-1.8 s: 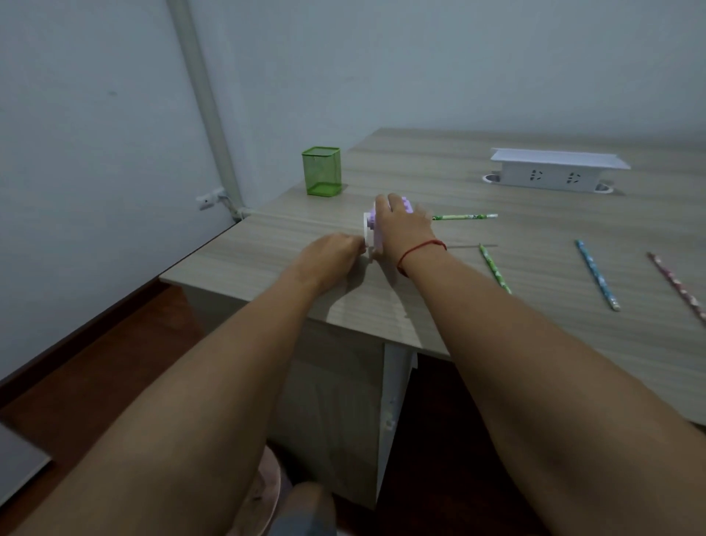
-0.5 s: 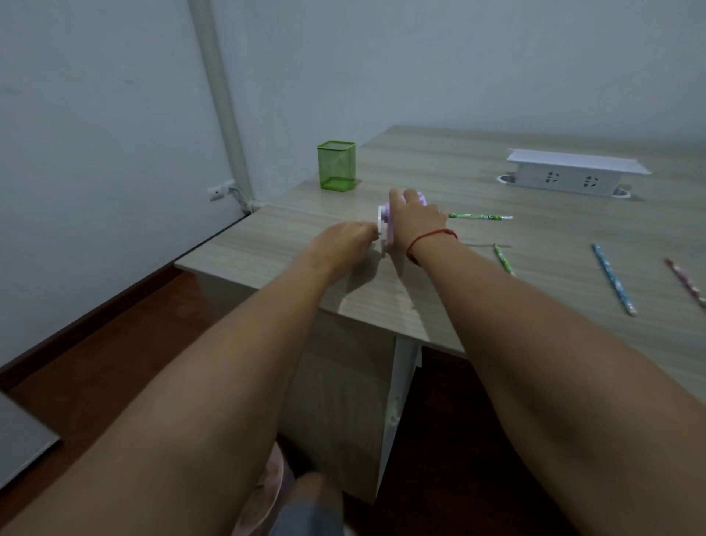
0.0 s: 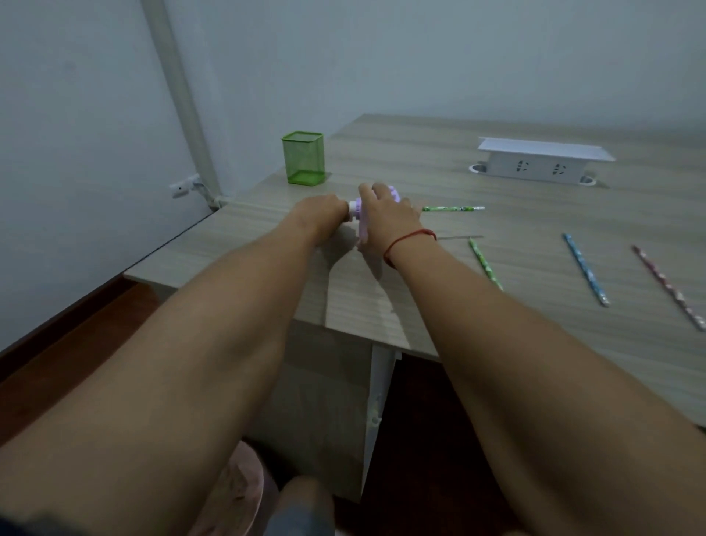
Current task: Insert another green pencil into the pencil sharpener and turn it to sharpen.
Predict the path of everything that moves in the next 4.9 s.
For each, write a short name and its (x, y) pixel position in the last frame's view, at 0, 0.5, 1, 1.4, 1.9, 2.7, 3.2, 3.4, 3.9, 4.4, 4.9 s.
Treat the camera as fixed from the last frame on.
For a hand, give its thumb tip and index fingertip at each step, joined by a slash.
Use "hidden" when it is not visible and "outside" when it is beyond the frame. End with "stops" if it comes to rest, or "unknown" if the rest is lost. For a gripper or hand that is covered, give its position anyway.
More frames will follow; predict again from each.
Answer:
left hand: (338, 217)/(340, 216) (341, 176)/(341, 174) (337, 211)/(341, 208) (343, 233)/(342, 232) (345, 222)/(341, 221) (344, 209)/(337, 210) (349, 234)/(342, 241) (350, 235)/(346, 241) (341, 217)/(338, 214) (344, 177)/(339, 178) (348, 227)/(342, 229)
right hand: (358, 246)/(363, 197) (363, 242)/(367, 195) (360, 243)/(366, 195) (363, 237)/(364, 194) (361, 242)/(365, 194) (360, 237)/(363, 194) (360, 233)/(362, 192) (361, 232)/(363, 189) (365, 228)/(363, 190) (365, 233)/(363, 190) (362, 223)/(362, 189)

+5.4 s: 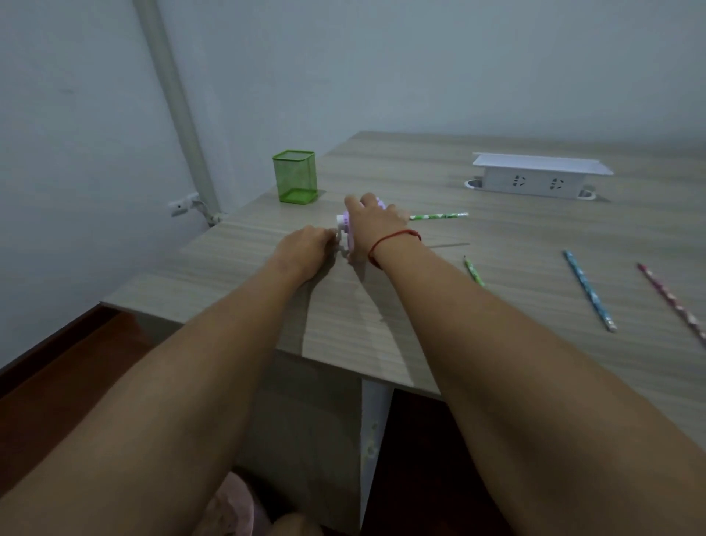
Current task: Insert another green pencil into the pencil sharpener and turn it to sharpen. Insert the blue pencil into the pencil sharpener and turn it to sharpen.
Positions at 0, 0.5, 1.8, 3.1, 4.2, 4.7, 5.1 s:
purple crank pencil sharpener: (362, 228) (369, 233) (369, 246) (400, 260) stops
green patterned pencil: (432, 217) (437, 229) (467, 242) (527, 321) (528, 331) stops
blue patterned pencil: (589, 290) (589, 290) (589, 290) (589, 290) (504, 263) (488, 260) (475, 256)
left hand: (334, 241)/(333, 242) (333, 242)/(334, 244) (357, 216)/(361, 219) (388, 228)/(391, 230) stops
right hand: (353, 255)/(352, 209) (415, 212)/(406, 211) (485, 217)/(474, 212) (516, 274)/(523, 267) (479, 244)/(494, 262) (457, 242)/(472, 259) (444, 238)/(458, 259)

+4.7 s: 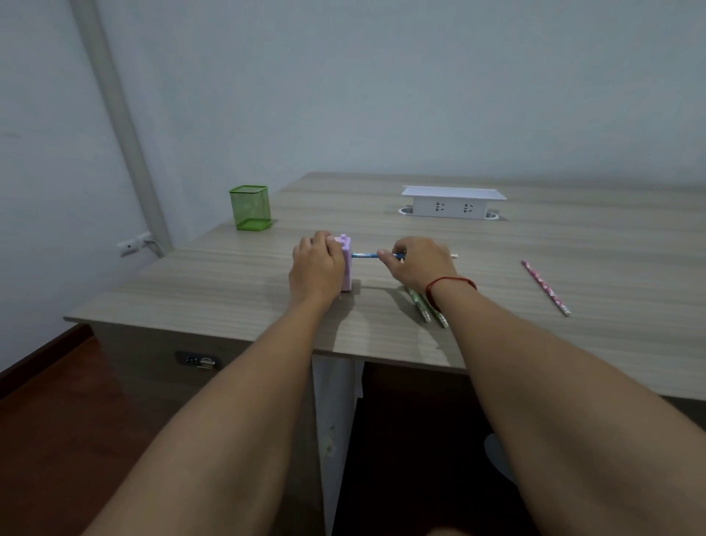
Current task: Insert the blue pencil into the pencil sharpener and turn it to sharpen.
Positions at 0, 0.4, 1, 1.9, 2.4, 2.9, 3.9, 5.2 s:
left hand: (326, 237)/(328, 241) (327, 237)/(330, 241) (324, 234)/(329, 232) (299, 275)/(309, 276) (304, 278)/(306, 276) (306, 277)/(309, 266) (301, 278)/(301, 280) (299, 270)/(300, 268)
right hand: (381, 246)/(395, 261) (372, 245)/(385, 262) (364, 247)/(376, 264) (324, 287)/(320, 231) (324, 283)/(321, 243) (319, 276)/(320, 242) (318, 285)/(321, 240) (319, 273)/(319, 240)

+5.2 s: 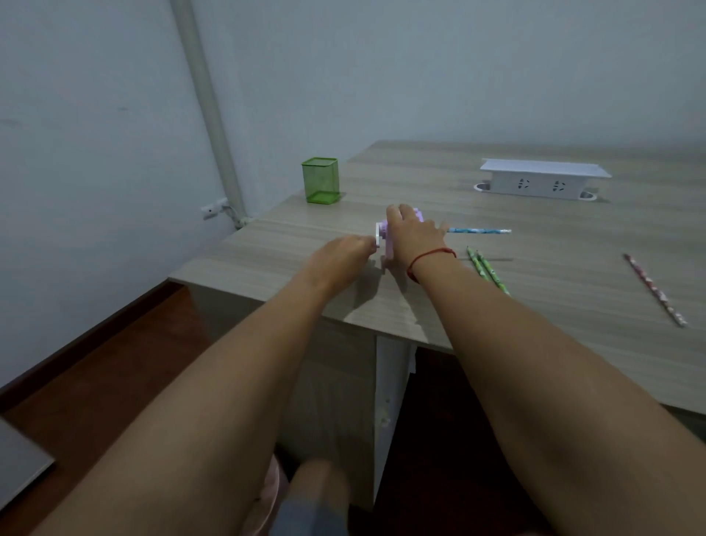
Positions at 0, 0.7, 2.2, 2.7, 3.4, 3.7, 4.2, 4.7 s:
left hand: (368, 250)/(370, 247) (363, 206)/(369, 206) (364, 200)/(367, 201) (365, 240)/(367, 239) (367, 197)/(370, 199) (365, 205)/(366, 210) (366, 208)/(366, 214) (369, 247)/(370, 250)
right hand: (388, 254)/(390, 219) (388, 251)/(389, 216) (384, 255)/(388, 213) (387, 251)/(390, 212) (391, 236)/(391, 214) (390, 237)/(391, 212) (394, 238)/(394, 211) (388, 243)/(391, 211)

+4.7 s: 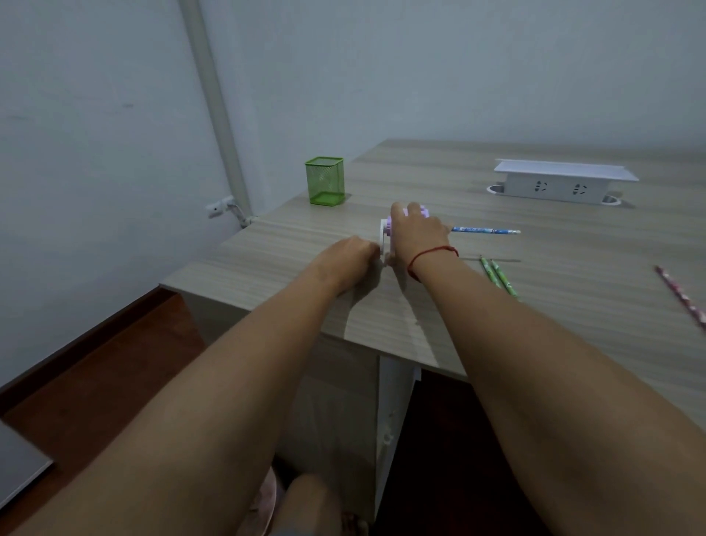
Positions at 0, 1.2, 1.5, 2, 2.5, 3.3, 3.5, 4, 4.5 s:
left hand: (374, 254)/(376, 257) (373, 254)/(373, 251) (376, 250)/(374, 250) (375, 198)/(372, 203) (371, 243)/(373, 239) (363, 216)/(368, 217) (368, 203)/(370, 205) (365, 227)/(372, 222) (377, 243)/(373, 247)
right hand: (395, 250)/(399, 215) (392, 242)/(398, 212) (392, 250)/(397, 216) (391, 255)/(396, 210) (394, 237)/(396, 208) (391, 247)/(395, 212) (390, 254)/(394, 210) (395, 236)/(396, 207) (389, 235)/(397, 205)

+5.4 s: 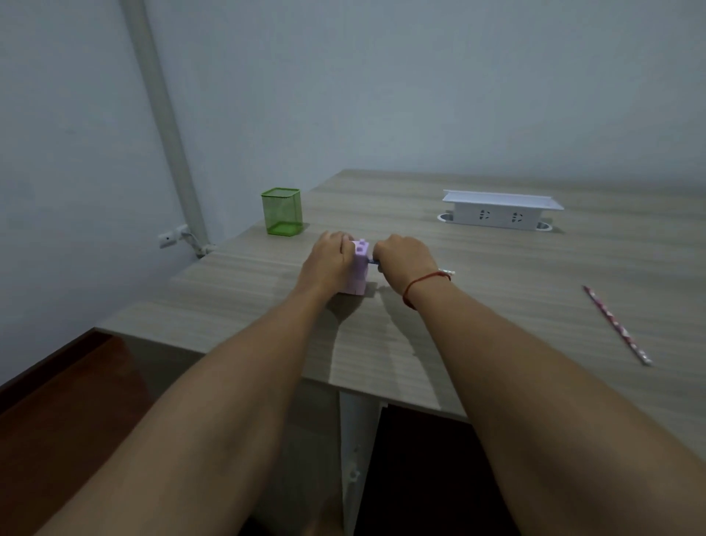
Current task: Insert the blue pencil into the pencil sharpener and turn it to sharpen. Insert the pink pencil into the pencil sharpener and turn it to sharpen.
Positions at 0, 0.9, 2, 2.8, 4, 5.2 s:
purple crank pencil sharpener: (355, 267) (358, 270) (399, 289) stops
blue patterned pencil: (408, 266) (432, 257) (530, 349) (533, 361) (533, 361) hidden
pink patterned pencil: (617, 325) (617, 325) (617, 325) (565, 317) (480, 288) (455, 283)
left hand: (345, 240)/(351, 251) (343, 244)/(349, 249) (383, 258)/(390, 264) (382, 259)/(388, 263) (382, 256)/(390, 263) (391, 256)/(389, 267)
right hand: (383, 251)/(382, 249) (440, 253)/(433, 250) (487, 301)/(503, 306) (573, 306)/(566, 300) (491, 287)/(473, 281) (449, 277)/(440, 276)

